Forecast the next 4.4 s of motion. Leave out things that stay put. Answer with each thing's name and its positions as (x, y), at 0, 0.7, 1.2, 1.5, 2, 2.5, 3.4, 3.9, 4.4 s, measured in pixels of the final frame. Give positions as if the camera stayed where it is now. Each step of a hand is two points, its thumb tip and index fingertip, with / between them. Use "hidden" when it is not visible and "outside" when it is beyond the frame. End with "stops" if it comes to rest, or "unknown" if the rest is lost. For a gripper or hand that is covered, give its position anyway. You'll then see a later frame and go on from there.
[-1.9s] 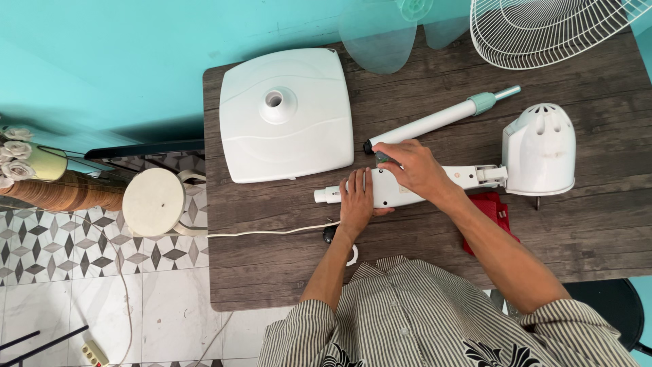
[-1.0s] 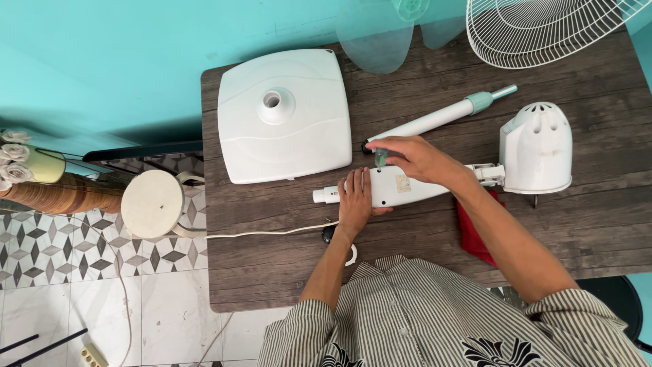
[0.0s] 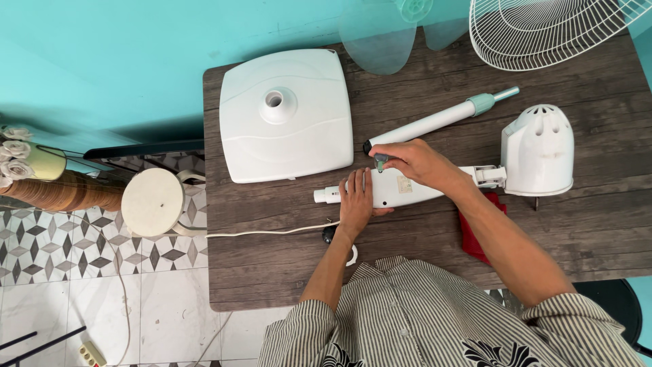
green-handled screwdriver: (380, 161) (380, 161) (380, 160) (379, 159) (381, 158) (388, 153) (396, 229) (404, 222) (397, 225)
right hand: (383, 169)/(371, 150) (382, 169)/(374, 150) (381, 169)/(373, 149) (380, 167)/(373, 145) (384, 163)/(372, 143) (391, 159)/(382, 128) (390, 247)/(371, 234) (402, 242)/(378, 231) (391, 239)/(382, 229)

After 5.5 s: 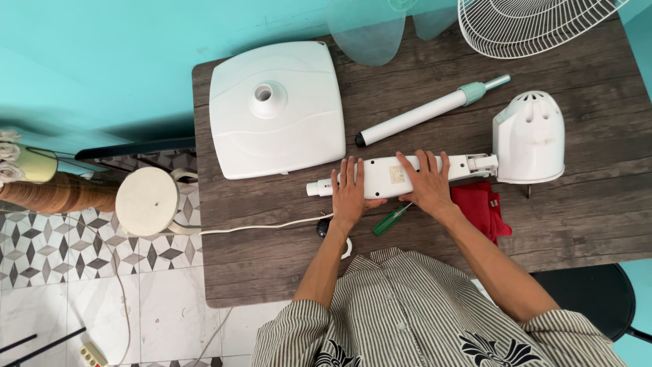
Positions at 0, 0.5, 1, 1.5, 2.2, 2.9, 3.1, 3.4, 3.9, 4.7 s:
small screw: (323, 212) hidden hidden hidden hidden hidden hidden hidden (325, 195) hidden
left hand: (387, 203)/(359, 161) (355, 197)/(339, 180) (318, 209)/(315, 200) (319, 223)/(317, 218) (328, 213)/(322, 206) (329, 216)/(328, 213) (328, 224)/(325, 215) (326, 225)/(327, 220) (335, 200)/(334, 199) (340, 184)/(340, 180)

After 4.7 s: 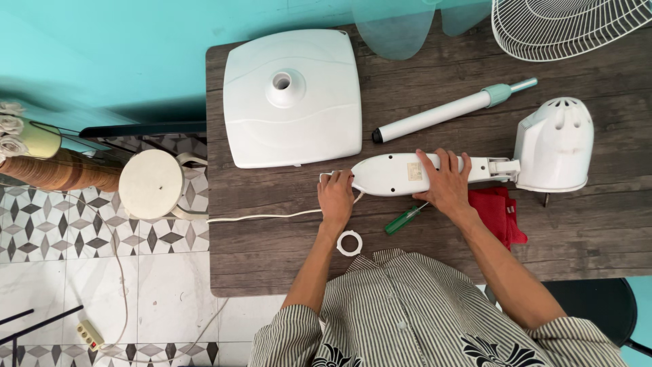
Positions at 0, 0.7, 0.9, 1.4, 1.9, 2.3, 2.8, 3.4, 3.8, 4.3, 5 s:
left hand: (350, 178)/(351, 174) (352, 179)/(353, 173) (352, 179)/(353, 173) (353, 183)/(352, 173) (355, 183)/(355, 177) (356, 184)/(355, 176) (361, 188)/(359, 176) (382, 199)/(358, 167) stops
right hand: (415, 200)/(419, 153) (415, 199)/(419, 153) (415, 200)/(419, 155) (417, 200)/(419, 155) (422, 200)/(420, 156) (423, 199)/(421, 156) (427, 199)/(425, 156) (429, 199)/(427, 156) (428, 199)/(427, 155) (405, 224)/(394, 207) (406, 231)/(389, 220)

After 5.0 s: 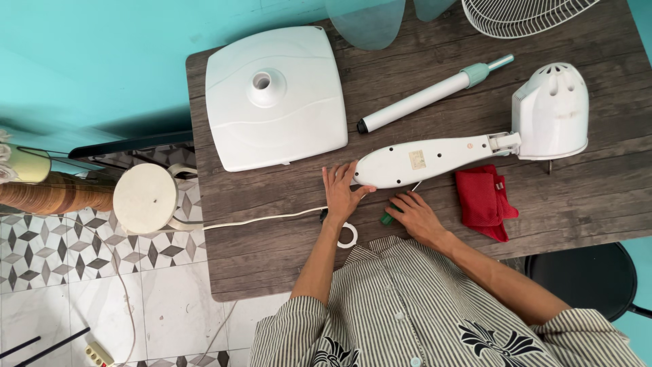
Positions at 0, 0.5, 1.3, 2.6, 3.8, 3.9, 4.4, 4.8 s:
green-handled screwdriver: (397, 207) (392, 218) (372, 153) (358, 157) (345, 162) (345, 162) (340, 163) (339, 165)
white fan motor and neck housing: (487, 146) (487, 146) (487, 143) (488, 144) (482, 147) (481, 147) (476, 149) (475, 150)
left hand: (377, 190)/(356, 162) (375, 189)/(355, 162) (375, 189)/(356, 162) (376, 189)/(355, 162) (369, 189)/(351, 168) (369, 190)/(351, 169) (362, 191)/(347, 170) (362, 193)/(344, 170)
right hand: (407, 218)/(389, 209) (405, 226)/(385, 215) (374, 162)/(374, 141) (363, 169)/(356, 146) (348, 172)/(333, 153) (346, 173)/(334, 154) (343, 172)/(330, 150) (340, 175)/(326, 156)

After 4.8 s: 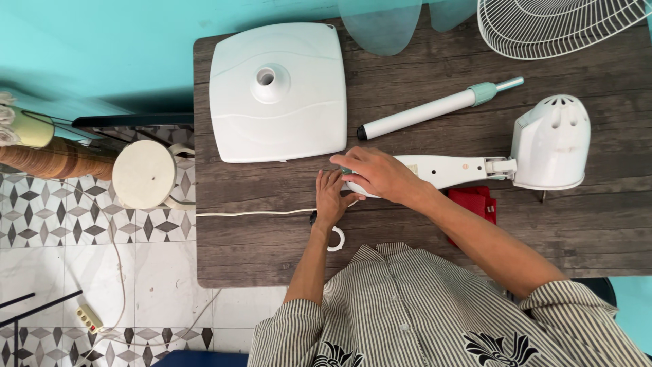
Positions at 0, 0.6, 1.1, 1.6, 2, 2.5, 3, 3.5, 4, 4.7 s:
right hand: (346, 181)/(334, 160) (352, 176)/(337, 153) (348, 181)/(349, 160) (353, 178)/(338, 151) (348, 181)/(340, 159) (358, 176)/(337, 153) (348, 183)/(346, 161) (358, 174)/(339, 151) (349, 182)/(336, 160) (352, 179)/(339, 155)

